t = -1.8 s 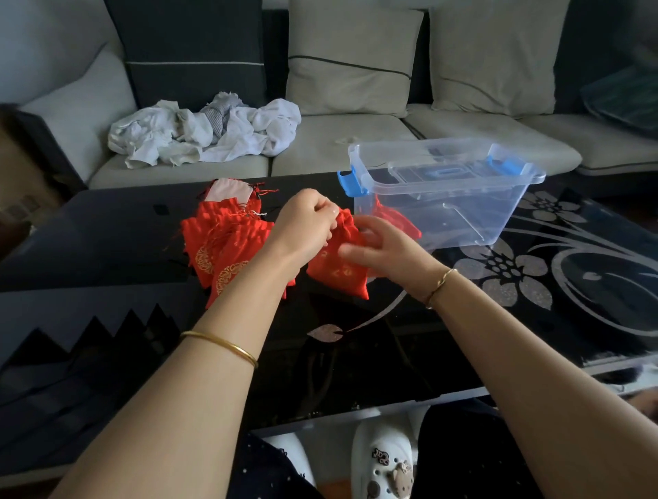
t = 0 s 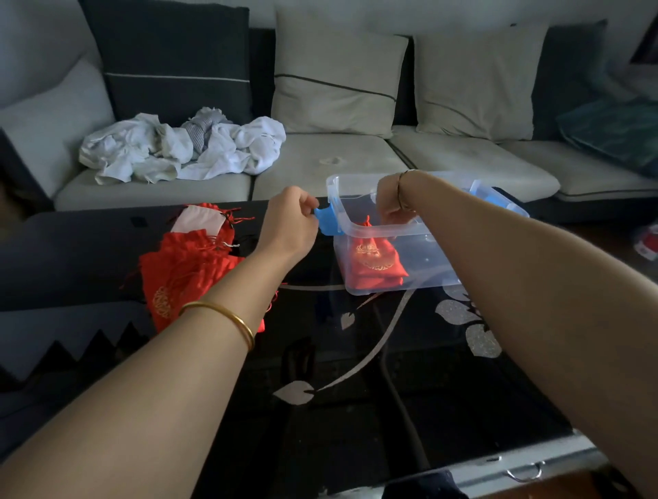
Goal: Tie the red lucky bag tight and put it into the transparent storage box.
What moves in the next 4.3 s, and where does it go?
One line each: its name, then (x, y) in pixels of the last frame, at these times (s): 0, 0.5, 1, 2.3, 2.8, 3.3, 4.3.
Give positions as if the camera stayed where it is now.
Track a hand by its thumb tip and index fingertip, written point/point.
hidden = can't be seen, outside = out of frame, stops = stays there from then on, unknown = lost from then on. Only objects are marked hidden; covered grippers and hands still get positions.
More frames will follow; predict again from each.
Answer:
red lucky bag with gold emblem: (214, 279) (235, 300) (262, 294) (318, 297) (315, 298) (310, 299) (309, 320)
left hand: (302, 214)/(312, 202) (210, 294)/(189, 277) (240, 277)/(236, 250) (264, 277)/(275, 278) (250, 267)/(249, 275) (229, 255)/(244, 281) (320, 252)/(323, 253)
right hand: (384, 216)/(381, 225) (277, 322)/(271, 306) (284, 286)/(305, 250) (347, 263)/(330, 247) (356, 269)/(350, 268) (364, 263)/(358, 279) (341, 212)/(320, 240)

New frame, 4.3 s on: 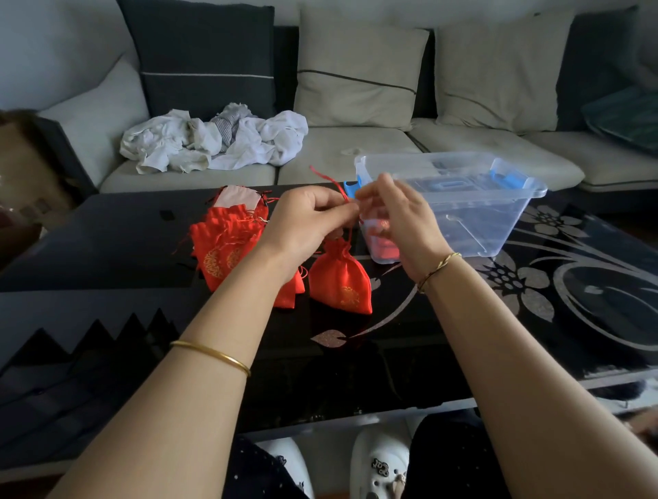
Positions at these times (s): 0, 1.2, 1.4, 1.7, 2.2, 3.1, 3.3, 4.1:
red lucky bag with gold emblem: (340, 280) (339, 294) (344, 286) (337, 277) (331, 282) (337, 287) (336, 286) (352, 280)
left hand: (357, 207)/(360, 209) (342, 209)/(353, 166) (337, 206)/(345, 198) (305, 208)/(306, 234) (324, 208)/(335, 223) (335, 223)/(339, 229) (330, 225)/(334, 232) (348, 228)/(346, 219)
right hand: (376, 174)/(357, 197) (349, 222)/(339, 232) (359, 209)/(355, 225) (378, 195)/(383, 214) (391, 204)/(387, 219) (336, 237)/(342, 227) (336, 232)/(337, 227) (350, 227)/(348, 233)

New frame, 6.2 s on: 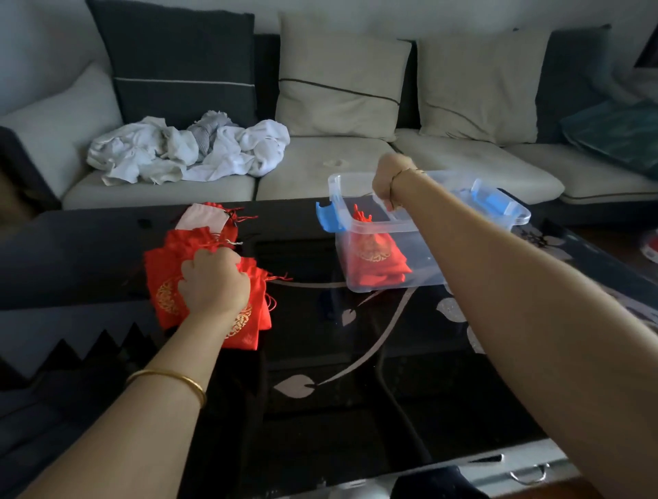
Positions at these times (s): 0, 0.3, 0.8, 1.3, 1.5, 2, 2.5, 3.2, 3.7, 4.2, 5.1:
red lucky bag with gold emblem: (248, 310) (241, 307) (243, 308) (278, 319) (285, 317) (311, 304) (310, 305) (309, 306) (309, 305) (312, 303) (346, 336)
left hand: (234, 269)/(233, 267) (228, 288)/(221, 279) (225, 272)/(223, 267) (255, 284)/(239, 287) (262, 264)/(257, 282) (296, 259)/(304, 257) (289, 258)/(298, 260) (255, 256)/(265, 261) (226, 244)/(243, 275) (240, 196)/(269, 223) (333, 229)/(349, 238)
right hand: (377, 189)/(375, 183) (297, 261)/(285, 260) (257, 305)/(254, 291) (295, 304)/(288, 290) (307, 302)/(300, 289) (369, 294)/(363, 269) (379, 250)/(376, 261) (372, 266)/(371, 263) (386, 253)/(377, 274) (399, 221)/(388, 236) (342, 216)/(322, 250)

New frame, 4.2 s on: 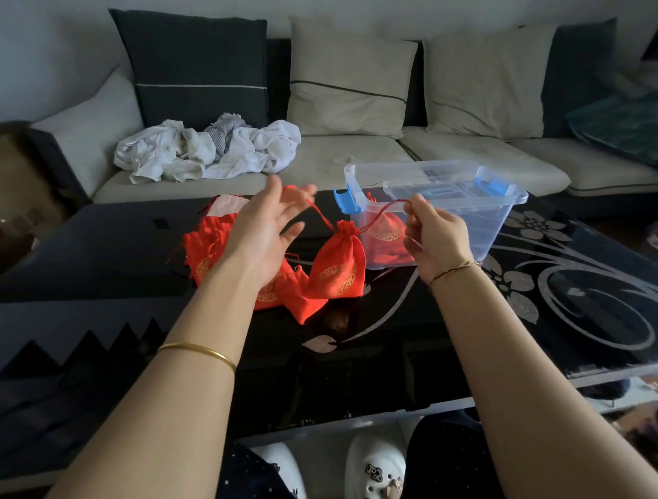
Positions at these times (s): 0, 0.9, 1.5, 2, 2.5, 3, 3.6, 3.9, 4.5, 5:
red lucky bag with gold emblem: (338, 266) (368, 291) (363, 286) (347, 295) (340, 296) (346, 287) (343, 296) stops
left hand: (278, 177)/(303, 197) (356, 202)/(371, 208) (346, 214)/(357, 206) (352, 223)/(367, 200) (346, 212)/(364, 185) (326, 213)/(340, 212) (319, 203)/(329, 222) (357, 235)/(360, 241) (344, 228)/(351, 241) (329, 227)/(338, 232)
right hand: (411, 198)/(402, 210) (364, 192)/(347, 219) (365, 231)/(370, 242) (357, 224)/(344, 223) (351, 223)/(346, 231) (385, 202)/(385, 228) (395, 223)/(399, 241) (379, 184)/(378, 208) (359, 237)/(353, 233) (343, 237)/(338, 239)

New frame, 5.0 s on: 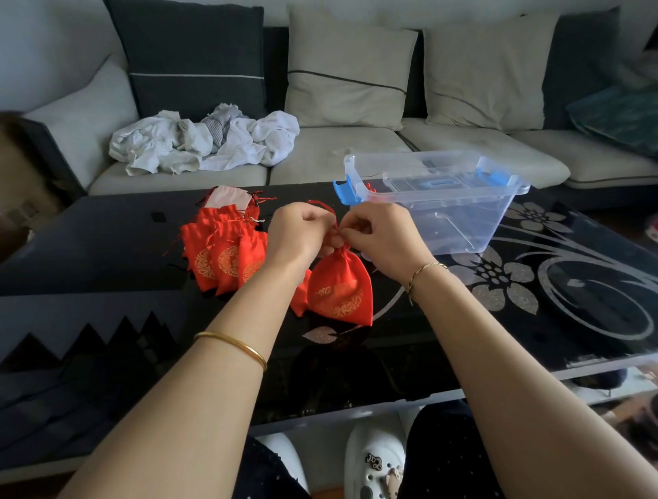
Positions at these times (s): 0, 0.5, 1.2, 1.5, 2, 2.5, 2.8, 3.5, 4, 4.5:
red lucky bag with gold emblem: (340, 288) (350, 286) (350, 275) (355, 265) (420, 159) (397, 164) (383, 213) stops
small plain red drawstring bag: (299, 295) (299, 295) (299, 295) (299, 295) (299, 295) (299, 295) (306, 290) (342, 270) (342, 278) (335, 279)
left hand: (329, 218)/(338, 222) (353, 227)/(349, 222) (333, 215)/(331, 221) (337, 210)/(344, 216) (336, 171)/(344, 175) (306, 238)/(309, 234) (305, 265)/(298, 253) (346, 235)/(345, 216) (342, 254)/(345, 256) (325, 260)/(326, 257)
right hand: (343, 228)/(338, 230) (356, 228)/(358, 238) (376, 229)/(376, 233) (345, 250)/(356, 234) (406, 159)/(409, 146) (397, 166)/(400, 166) (385, 192)/(398, 194) (352, 265)/(343, 230) (369, 268)/(354, 254) (376, 256)/(377, 267)

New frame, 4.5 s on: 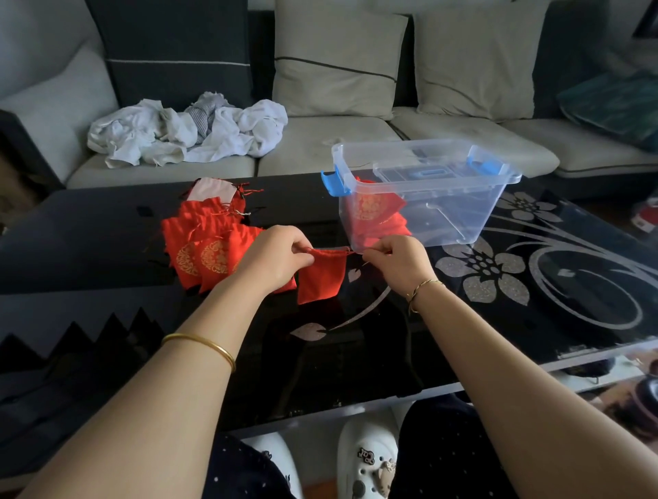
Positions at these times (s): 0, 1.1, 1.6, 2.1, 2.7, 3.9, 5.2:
small plain red drawstring bag: (322, 275) (314, 272) (326, 260) (341, 260) (326, 275) (335, 282) (342, 252)
left hand: (312, 255)/(314, 251) (237, 241)/(247, 234) (254, 225)/(245, 250) (256, 219)/(256, 226) (353, 226)/(354, 225) (338, 232)/(355, 216) (293, 205)/(289, 215)
right hand: (366, 249)/(367, 260) (379, 241)/(388, 263) (397, 228)/(400, 237) (414, 244)/(415, 240) (352, 193)/(338, 212) (353, 225)/(338, 225) (383, 232)/(389, 237)

